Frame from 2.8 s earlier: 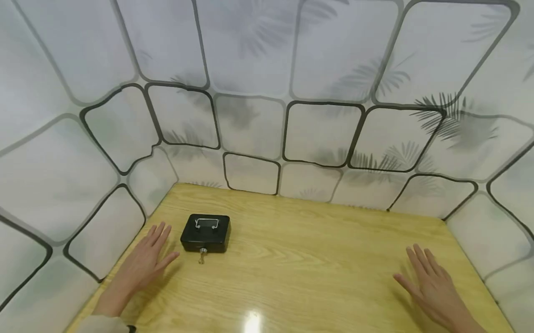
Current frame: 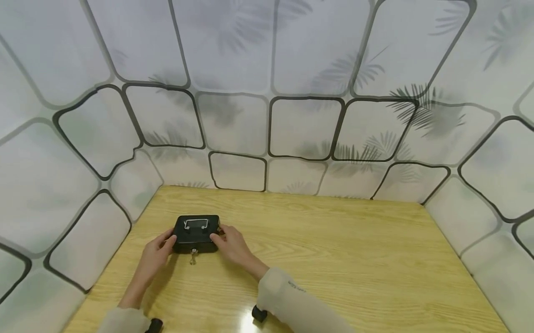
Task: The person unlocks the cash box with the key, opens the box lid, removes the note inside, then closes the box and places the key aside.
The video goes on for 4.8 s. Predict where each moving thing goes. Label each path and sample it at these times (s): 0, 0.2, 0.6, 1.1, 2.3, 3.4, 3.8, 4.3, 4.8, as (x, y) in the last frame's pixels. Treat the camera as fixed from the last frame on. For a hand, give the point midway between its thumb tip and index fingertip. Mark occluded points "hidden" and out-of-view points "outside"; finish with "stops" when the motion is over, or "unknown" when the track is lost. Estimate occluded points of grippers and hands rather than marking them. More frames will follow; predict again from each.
black metal cash box: (196, 234) (196, 234) (202, 235) (215, 237) (277, 239) (293, 240) stops
small silver keys: (194, 255) (194, 255) (200, 256) (215, 259) (277, 261) (293, 261) stops
left hand: (174, 232) (174, 231) (181, 232) (196, 237) (260, 235) (275, 236) stops
right hand: (215, 228) (215, 228) (220, 230) (235, 233) (297, 238) (313, 239) (313, 240) (313, 240) (314, 245)

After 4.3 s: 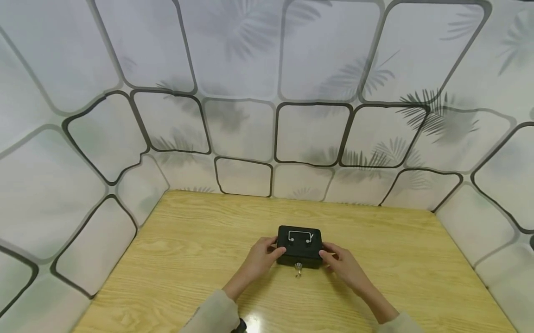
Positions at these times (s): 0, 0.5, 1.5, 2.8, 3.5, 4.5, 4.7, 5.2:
right hand: (320, 248) (321, 253) (301, 272) (294, 276) (294, 273) (301, 273) (307, 274) (324, 256)

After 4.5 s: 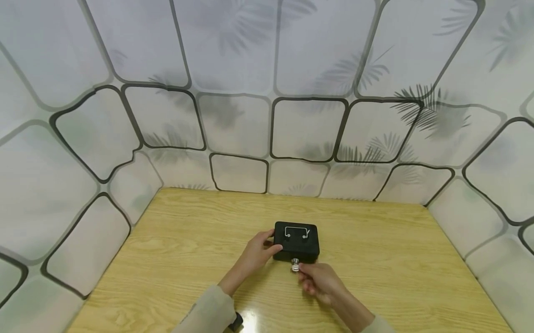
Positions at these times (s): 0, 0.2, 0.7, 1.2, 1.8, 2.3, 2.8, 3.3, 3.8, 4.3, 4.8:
left hand: (279, 237) (279, 237) (279, 238) (279, 237) (280, 241) (279, 240) (279, 234) (279, 227) (278, 222) (278, 214) (276, 213)
right hand: (297, 269) (304, 269) (320, 252) (316, 249) (315, 248) (315, 247) (316, 241) (317, 232) (318, 225) (317, 217) (318, 211)

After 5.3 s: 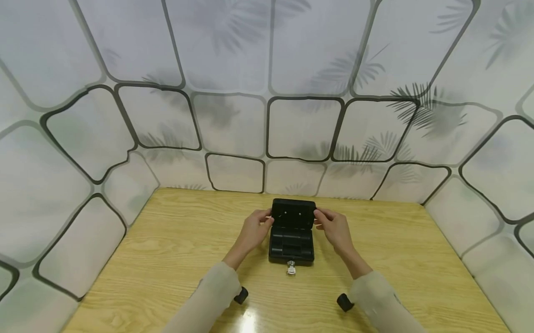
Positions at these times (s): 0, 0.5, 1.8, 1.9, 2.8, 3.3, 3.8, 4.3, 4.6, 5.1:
black plastic coin tray: (291, 245) (291, 245) (291, 245) (291, 245) (291, 245) (291, 245) (292, 245) (292, 244) (293, 242) (305, 237)
right hand: (315, 209) (315, 208) (314, 226) (312, 230) (305, 244) (304, 244) (304, 243) (303, 242) (304, 241) (315, 238)

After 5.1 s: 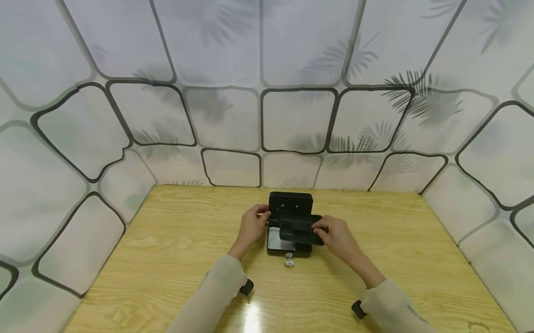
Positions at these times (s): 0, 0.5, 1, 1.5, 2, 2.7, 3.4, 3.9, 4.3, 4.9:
black plastic coin tray: (301, 229) (317, 227) (335, 227) (355, 226) (360, 225) (359, 224) (354, 221) stops
right hand: (312, 230) (328, 230) (345, 231) (367, 230) (370, 228) (369, 226) (363, 222) (362, 220) (364, 215) (345, 218)

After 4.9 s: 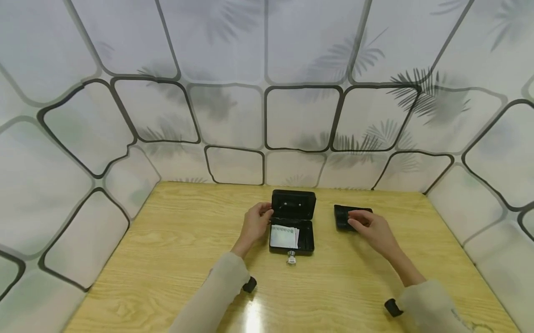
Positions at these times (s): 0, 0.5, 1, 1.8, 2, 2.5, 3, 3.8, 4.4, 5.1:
right hand: (348, 217) (320, 223) (299, 231) (293, 239) (293, 242) (290, 238) (291, 234) (292, 236) (294, 235) (292, 231)

